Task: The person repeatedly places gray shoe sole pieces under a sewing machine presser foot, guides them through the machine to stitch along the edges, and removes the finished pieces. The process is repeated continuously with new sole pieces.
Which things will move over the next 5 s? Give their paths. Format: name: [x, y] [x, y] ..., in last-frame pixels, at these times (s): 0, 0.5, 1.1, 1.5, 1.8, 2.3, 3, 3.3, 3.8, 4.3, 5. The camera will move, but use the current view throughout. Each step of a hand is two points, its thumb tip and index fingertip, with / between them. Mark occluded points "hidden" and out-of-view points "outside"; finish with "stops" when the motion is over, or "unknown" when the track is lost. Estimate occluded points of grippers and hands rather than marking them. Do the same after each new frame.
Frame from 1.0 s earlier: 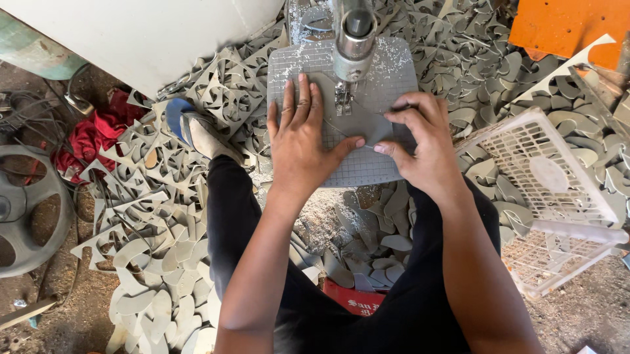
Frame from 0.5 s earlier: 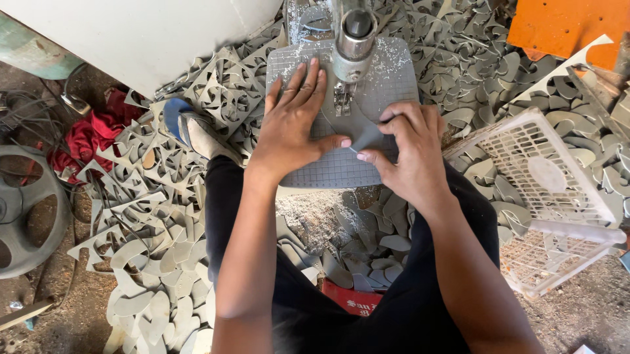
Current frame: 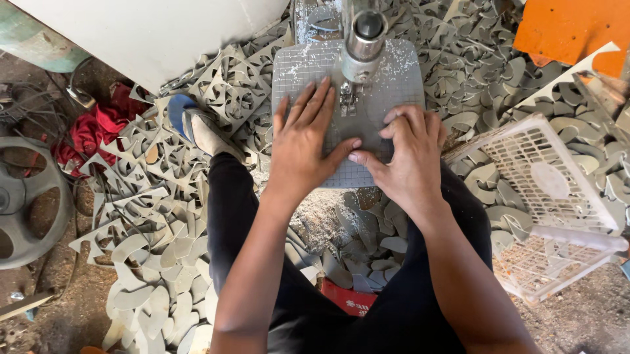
gray shoe sole piece: [354, 124] [355, 124] [354, 122] [348, 125] [349, 126] [348, 126] [342, 123] [342, 121] [338, 117] [337, 111] [337, 107]
left hand: [360, 145]/[330, 87] [352, 143]/[332, 91] [340, 129]/[339, 83] [337, 139]/[335, 111] [348, 149]/[336, 108] [346, 145]/[335, 102] [348, 142]/[328, 106] [348, 140]/[328, 105] [345, 136]/[327, 99] [344, 131]/[329, 95] [342, 127]/[330, 95]
right hand: [355, 158]/[385, 138] [360, 161]/[383, 135] [346, 161]/[380, 82] [341, 157]/[377, 86] [350, 159]/[379, 84] [349, 151]/[379, 86] [351, 151]/[379, 90] [351, 149]/[378, 90] [353, 146]/[378, 92] [356, 144]/[382, 93] [357, 144]/[384, 93]

